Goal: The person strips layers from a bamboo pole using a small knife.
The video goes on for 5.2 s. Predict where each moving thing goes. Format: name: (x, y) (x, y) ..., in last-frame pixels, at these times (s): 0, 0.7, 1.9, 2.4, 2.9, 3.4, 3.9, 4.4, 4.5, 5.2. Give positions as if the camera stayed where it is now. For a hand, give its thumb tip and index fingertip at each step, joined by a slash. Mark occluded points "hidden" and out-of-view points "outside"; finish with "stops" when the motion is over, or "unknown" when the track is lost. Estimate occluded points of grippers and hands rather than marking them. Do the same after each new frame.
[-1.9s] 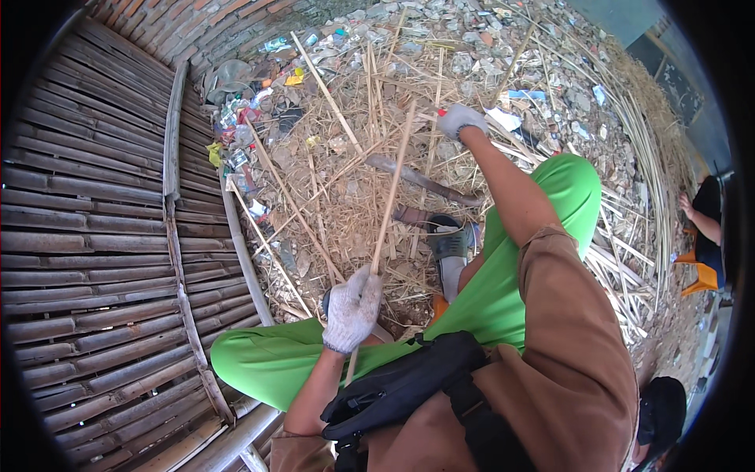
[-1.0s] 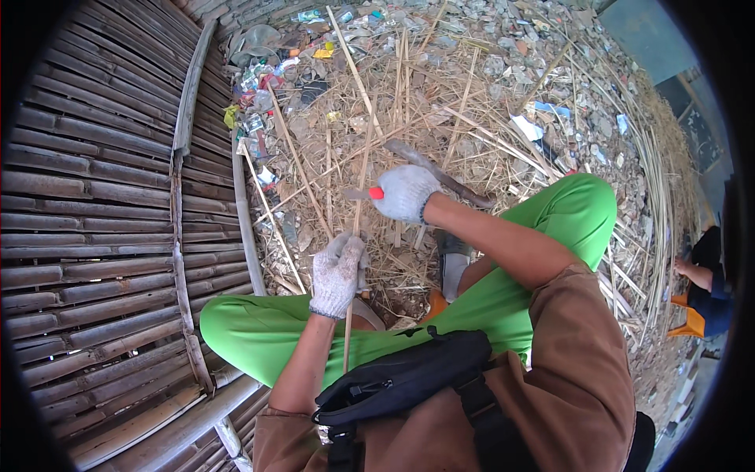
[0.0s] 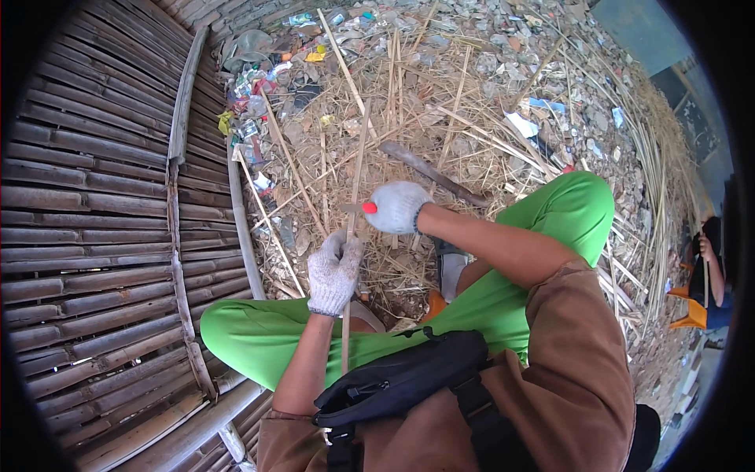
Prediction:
thin bamboo strip: (352, 224) (369, 236) (349, 231) (384, 234) (367, 229) (345, 221) (378, 230) (358, 223) (349, 219) (396, 238)
small red-handled knife: (369, 208) (407, 128) (365, 220) (427, 105) (426, 105) (359, 227) (437, 91) (374, 196) (365, 222) (446, 86)
left hand: (356, 242)/(353, 239) (373, 265)/(369, 258) (353, 241)/(357, 246) (378, 272)/(374, 259) (368, 253)/(367, 247) (341, 242)/(351, 235) (365, 261)/(371, 253) (362, 245)/(359, 239) (354, 247)/(352, 244) (387, 276)/(382, 261)
right hand: (374, 215)/(388, 213) (407, 138)/(419, 140) (372, 224)/(384, 223) (429, 113)/(439, 115) (421, 114)/(434, 120) (363, 235)/(376, 230) (437, 98)/(446, 103) (377, 204)/(389, 201) (371, 225)/(383, 221) (444, 92)/(455, 95)

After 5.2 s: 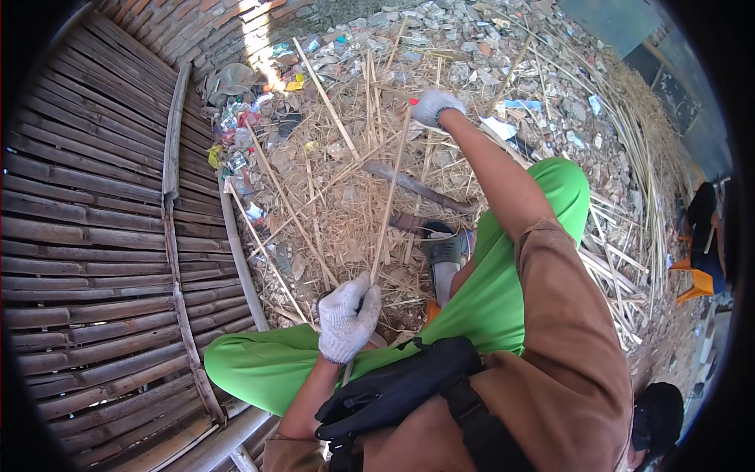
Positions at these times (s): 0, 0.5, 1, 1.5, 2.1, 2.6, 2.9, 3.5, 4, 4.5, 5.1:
thin bamboo strip: (379, 253) (337, 242) (328, 242) (350, 240) (327, 242) (339, 241) (327, 236) (345, 242) (353, 242) (328, 239) (338, 240)
small red-handled knife: (414, 101) (351, 214) (345, 243) (367, 144) (344, 245) (373, 147) (346, 235) (358, 170) (408, 97) (345, 238) (360, 143)
left hand: (375, 290)/(368, 276) (339, 260)/(334, 253) (332, 263)/(331, 265) (351, 269)/(348, 267) (333, 261)/(332, 260) (344, 266)/(346, 263) (329, 257)/(333, 256) (347, 270)/(349, 276) (351, 275)/(353, 274) (331, 265)/(334, 269) (339, 275)/(340, 280)
right hand: (413, 107)/(424, 108) (350, 221)/(367, 218) (353, 248)/(364, 241) (366, 161)/(382, 163) (349, 250)/(361, 244) (371, 152)/(386, 157) (348, 241)/(362, 237) (363, 176)/(376, 173) (400, 103)/(413, 109) (349, 242)/(361, 236) (364, 152)/(376, 150)

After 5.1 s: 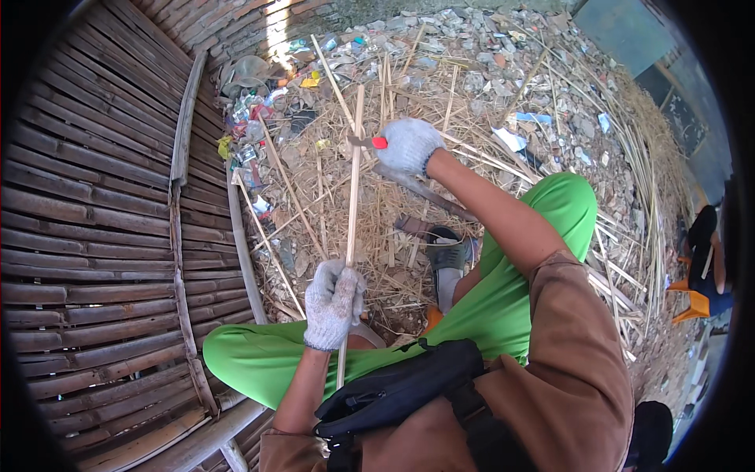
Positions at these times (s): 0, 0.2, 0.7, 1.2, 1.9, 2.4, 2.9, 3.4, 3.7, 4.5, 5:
thin bamboo strip: (352, 236) (352, 236) (340, 233) (335, 231) (345, 226) (331, 224) (366, 236) (337, 227) (333, 223) (378, 231) (338, 223)
small red-handled knife: (379, 143) (382, 116) (388, 127) (354, 207) (373, 162) (348, 227) (419, 75) (354, 237) (348, 225) (459, 63) (353, 229)
left hand: (350, 271)/(351, 276) (350, 272)/(350, 275) (343, 259)/(341, 260) (338, 257)/(338, 259) (348, 256)/(344, 257) (337, 252)/(338, 253) (367, 277)/(366, 281) (339, 252)/(342, 251) (338, 255)/(341, 256) (379, 273)/(379, 275) (341, 252)/(343, 251)
right hand: (383, 151)/(395, 151) (384, 124)/(397, 123) (389, 134)/(401, 142) (364, 210)/(375, 207) (369, 167)/(382, 173) (356, 228)/(370, 224) (415, 84)/(427, 90) (350, 238)/(373, 238) (346, 223)/(370, 220) (457, 69)/(471, 73) (353, 233)/(373, 229)

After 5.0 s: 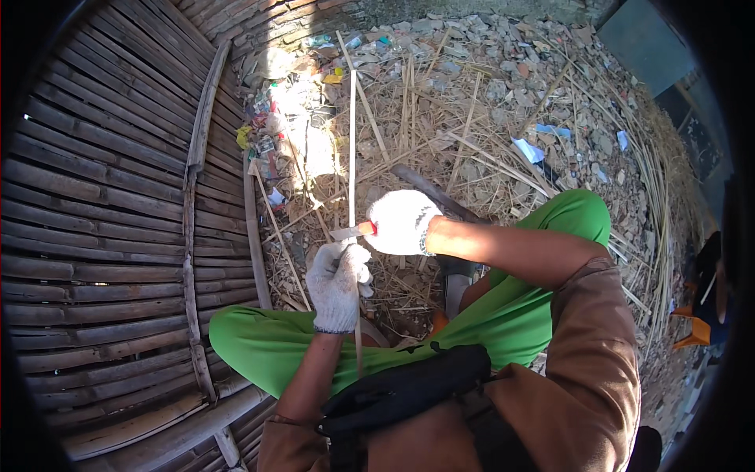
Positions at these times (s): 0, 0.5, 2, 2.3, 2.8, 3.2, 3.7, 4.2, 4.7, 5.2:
thin bamboo strip: (353, 222) (380, 236) (385, 236) (360, 227) (361, 227) (386, 233) (359, 228) (390, 238) (355, 227) (370, 236)
small red-handled knife: (367, 229) (416, 86) (484, 88) (417, 119) (373, 184) (452, 67) (373, 213) (435, 81) (369, 210) (388, 127)
left hand: (354, 251)/(356, 250) (380, 281)/(378, 278) (383, 272)/(378, 266) (354, 254)/(360, 246) (354, 259)/(367, 247) (366, 273)/(377, 267) (360, 259)/(361, 252) (380, 281)/(377, 270) (359, 257)/(356, 254) (369, 272)/(363, 270)
right hand: (367, 233)/(387, 230) (420, 94)/(432, 95) (474, 90)/(488, 95) (410, 131)/(424, 134) (367, 187)/(392, 191) (439, 75)/(452, 80) (377, 212)/(394, 211) (433, 91)/(444, 91) (372, 208)/(392, 210) (394, 135)/(408, 133)

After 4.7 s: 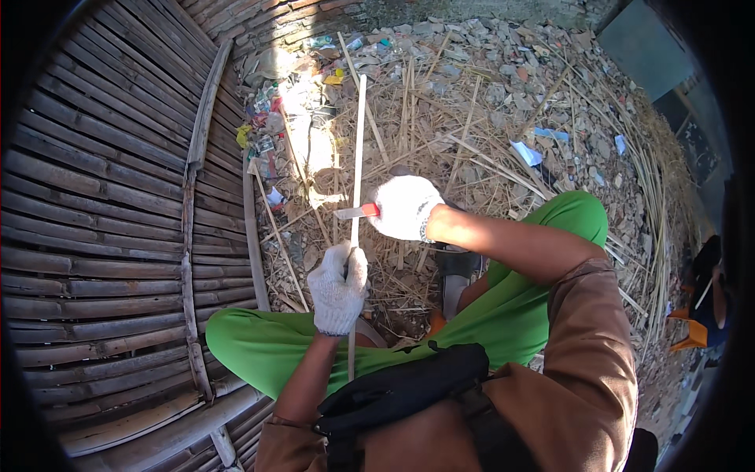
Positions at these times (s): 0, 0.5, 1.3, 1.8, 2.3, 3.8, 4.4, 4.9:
thin bamboo strip: (355, 227) (370, 235) (392, 229) (372, 230) (356, 232) (362, 234) (369, 255) (315, 81)
small red-handled knife: (369, 210) (389, 129) (433, 108) (392, 186) (380, 226) (379, 206) (424, 96) (422, 150)
left hand: (359, 256)/(356, 253) (368, 271)/(363, 269) (377, 274)/(378, 266) (364, 258)/(367, 257) (347, 250)/(351, 250) (361, 259)/(359, 263) (365, 273)/(361, 263) (331, 169)/(351, 113)
right hand: (372, 208)/(392, 210) (395, 136)/(408, 135) (404, 109)/(411, 132) (371, 196)/(391, 202) (378, 227)/(391, 219) (384, 206)/(396, 198) (409, 107)/(425, 105) (397, 160)/(392, 161)

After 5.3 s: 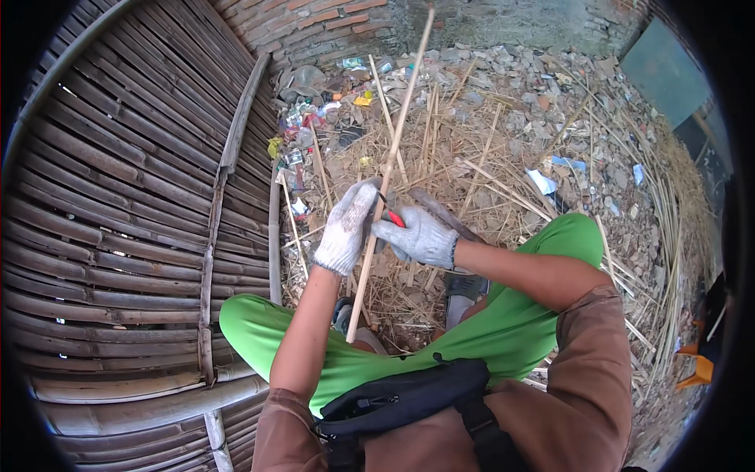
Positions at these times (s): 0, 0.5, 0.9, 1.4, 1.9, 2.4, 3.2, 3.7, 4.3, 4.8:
thin bamboo strip: (386, 183) (350, 204) (357, 222) (377, 233) (374, 242) (376, 242) (380, 227) (374, 227) (372, 232) (370, 222)
small red-handled knife: (395, 218) (433, 185) (425, 171) (394, 205) (402, 229) (396, 238) (412, 173) (462, 134) (393, 209) (388, 228)
left hand: (371, 192)/(378, 186) (357, 206)/(350, 190) (362, 238)/(356, 214) (377, 239)/(387, 238) (376, 243)/(386, 247) (376, 246)/(386, 247) (376, 238)/(387, 245) (358, 253)/(377, 262) (362, 252)/(379, 261) (359, 246)/(375, 255)
right hand: (375, 223)/(383, 241) (429, 196)/(437, 195) (413, 179)/(430, 182) (379, 208)/(392, 223) (396, 235)/(409, 234) (394, 242)/(405, 240) (419, 173)/(427, 175) (457, 138)/(466, 143) (396, 215)/(407, 215) (390, 228)/(402, 229)

